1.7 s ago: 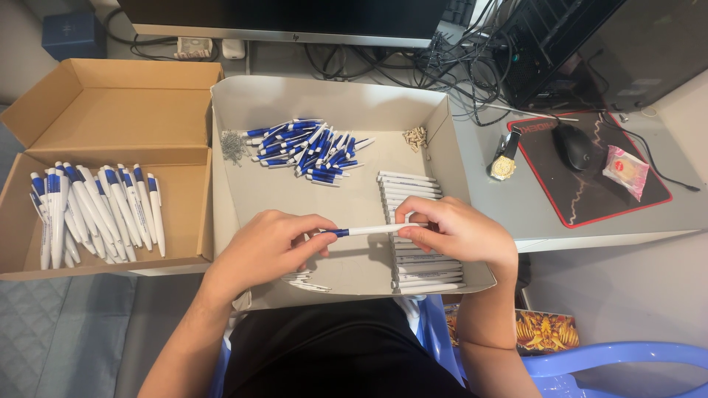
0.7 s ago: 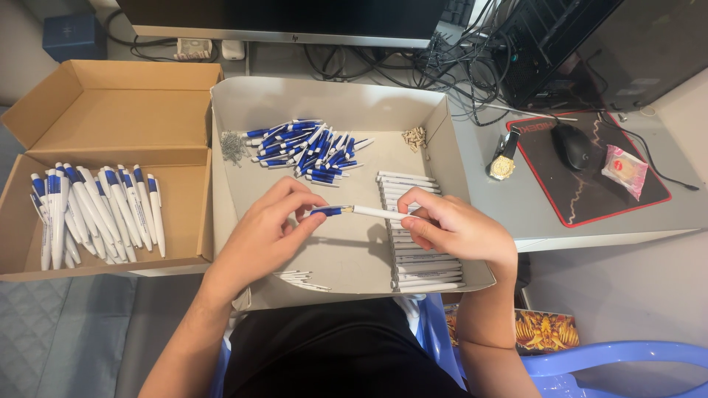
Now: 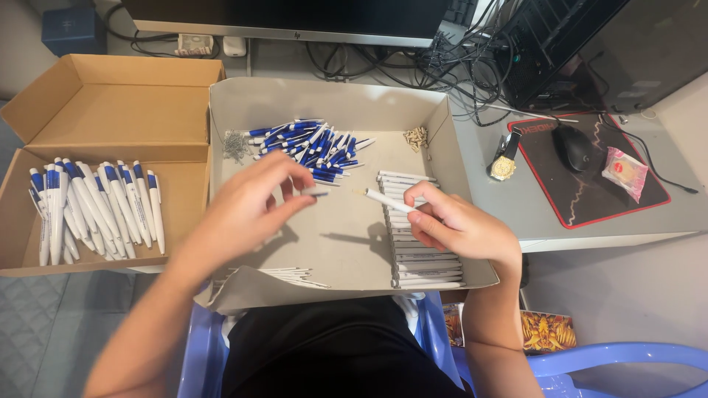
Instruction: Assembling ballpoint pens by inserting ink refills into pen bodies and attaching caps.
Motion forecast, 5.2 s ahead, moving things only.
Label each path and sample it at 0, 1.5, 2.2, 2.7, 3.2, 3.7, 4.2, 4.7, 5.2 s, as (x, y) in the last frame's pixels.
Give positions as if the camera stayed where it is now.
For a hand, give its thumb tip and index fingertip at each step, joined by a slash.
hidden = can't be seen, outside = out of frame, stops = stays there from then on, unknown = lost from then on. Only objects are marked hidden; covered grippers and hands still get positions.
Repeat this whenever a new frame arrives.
blue pen cap with white clip: (313, 192) (305, 122) (307, 123) stops
small beige refill plug: (358, 191) (351, 208) (354, 201) (358, 195) hidden hidden hidden hidden hidden
left hand: (306, 198)/(312, 186) (296, 124)/(291, 119) (336, 140)/(337, 132) (353, 198)/(362, 197) (353, 193)/(357, 198) (369, 206)/(368, 212) (357, 202)/(357, 210) (325, 189)/(331, 187) (367, 143)/(364, 144)
right hand: (417, 214)/(407, 215) (409, 219)/(413, 217) (416, 212)/(406, 213) (415, 209)/(407, 207) (417, 211)/(405, 206) (409, 222)/(401, 210) stops

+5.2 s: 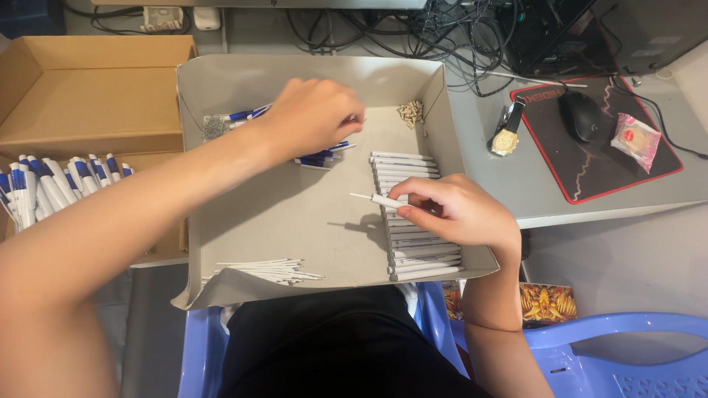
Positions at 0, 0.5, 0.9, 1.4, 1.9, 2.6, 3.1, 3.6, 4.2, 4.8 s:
thin white ink refill: (361, 196) (359, 194) (359, 193) (359, 193) (367, 195) (374, 208) (370, 213) (357, 210) (350, 205) hidden
left hand: (356, 125)/(354, 126) (383, 95)/(393, 98) (391, 93)/(407, 101) (390, 101)/(398, 115) (397, 164)/(374, 170) (363, 208)/(360, 208) (331, 223)/(348, 219) (310, 218)/(332, 208) (293, 214)/(313, 206) (253, 245)/(258, 252)
right hand: (406, 206)/(390, 200) (402, 207)/(396, 199) (401, 206)/(395, 200) (402, 206)/(395, 199) (405, 201)/(395, 197) (398, 213)/(386, 197) (399, 207)/(370, 201) (407, 206)/(376, 204) (410, 202)/(382, 193) (407, 202)/(377, 195)

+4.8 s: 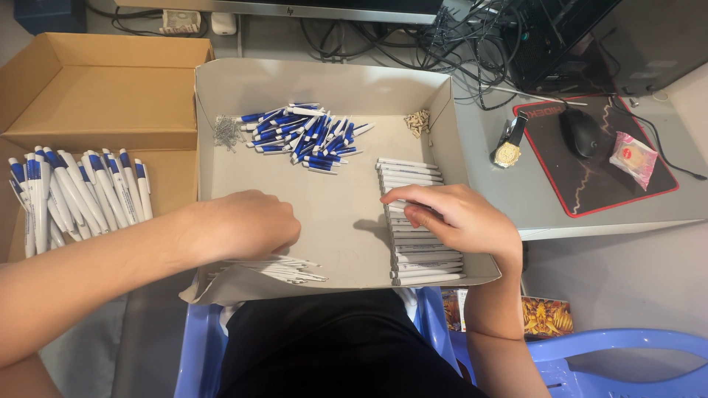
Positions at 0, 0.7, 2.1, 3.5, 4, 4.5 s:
white pen barrel: (400, 205) (399, 206) (379, 219) (407, 197) (406, 220) hidden
left hand: (259, 242)/(263, 250) (235, 261)/(243, 267) (347, 230)/(362, 228) (229, 138)/(225, 147) outside/(12, 371) unknown
right hand: (411, 206)/(383, 198) (410, 207)/(381, 199) (379, 220)/(375, 220) (416, 201)/(407, 196) (412, 233)/(411, 232) (421, 252)/(419, 248)

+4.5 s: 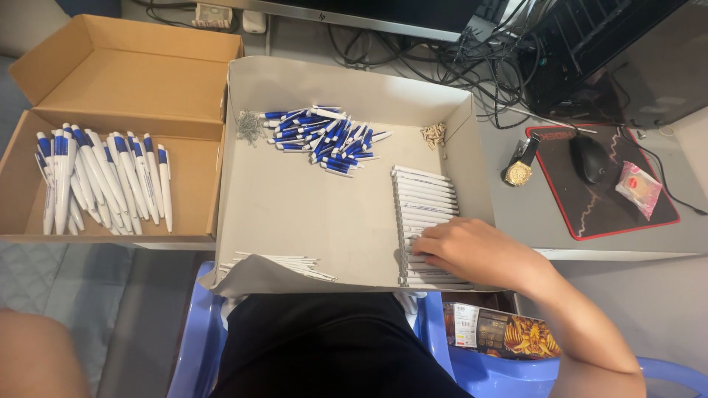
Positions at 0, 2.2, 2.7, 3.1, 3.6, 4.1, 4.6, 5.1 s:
blue and white ballpoint pen: (154, 175) (154, 175) (154, 175) (154, 175) (162, 149) (194, 109) (364, 213) (376, 228)
right hand: (427, 260)/(425, 256) (427, 256)/(427, 259) (430, 256)/(425, 259) (429, 255)/(423, 257) (442, 252)/(444, 260) (448, 257)/(447, 256) (431, 239)/(434, 240) (408, 252)/(408, 239)

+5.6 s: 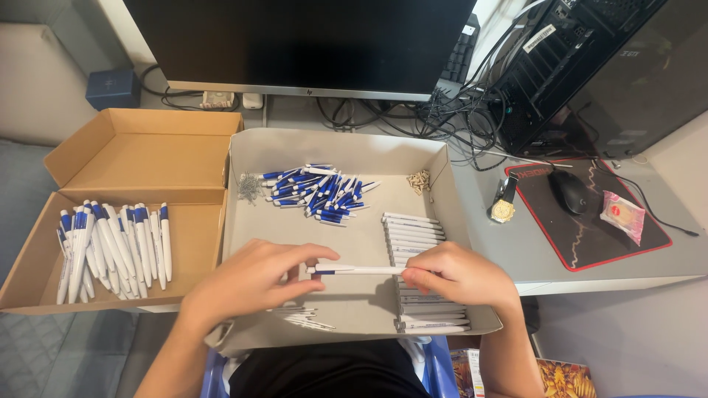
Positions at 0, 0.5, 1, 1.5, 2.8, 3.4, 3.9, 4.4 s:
left hand: (319, 286)/(333, 262) (319, 287)/(329, 268) (323, 273)/(332, 266) (325, 279)/(334, 264) (328, 281)/(338, 273) (325, 278)/(337, 278) (323, 276)/(333, 282) (324, 274)/(326, 289)
right hand: (404, 271)/(408, 289) (403, 265)/(426, 297) (407, 271)/(415, 281) (407, 260)/(426, 288) (407, 261)/(431, 286) (406, 263)/(410, 280) (406, 266)/(408, 280) (406, 270)/(404, 274)

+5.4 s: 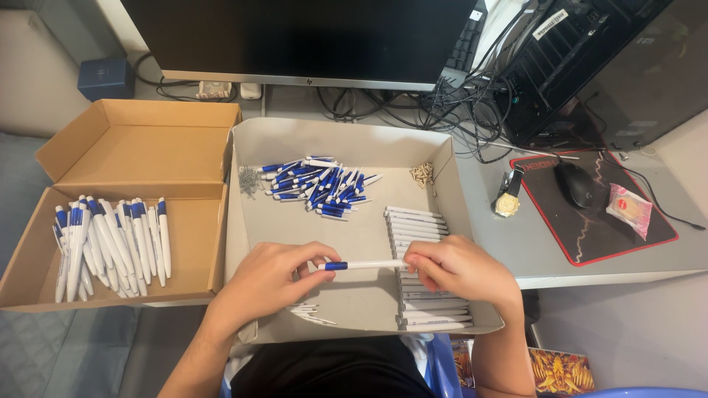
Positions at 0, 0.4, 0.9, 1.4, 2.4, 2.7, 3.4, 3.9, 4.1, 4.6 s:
blue and white ballpoint pen: (366, 264) (363, 277) (362, 292) (366, 281) (366, 256) stops
left hand: (327, 276)/(339, 259) (326, 284)/(334, 278) (326, 298)/(333, 297) (338, 295)/(340, 283) (327, 270)/(336, 259) (328, 269)/(335, 258) (324, 262)/(333, 268) (324, 259)/(330, 270) (323, 257)/(328, 273) (329, 263)/(337, 255)
right hand: (411, 256)/(412, 272) (410, 275)/(420, 292) (409, 287)/(414, 302) (413, 269)/(422, 283) (408, 247)/(411, 268) (408, 247)/(412, 268) (408, 252)/(404, 262) (407, 255)/(404, 260) stops

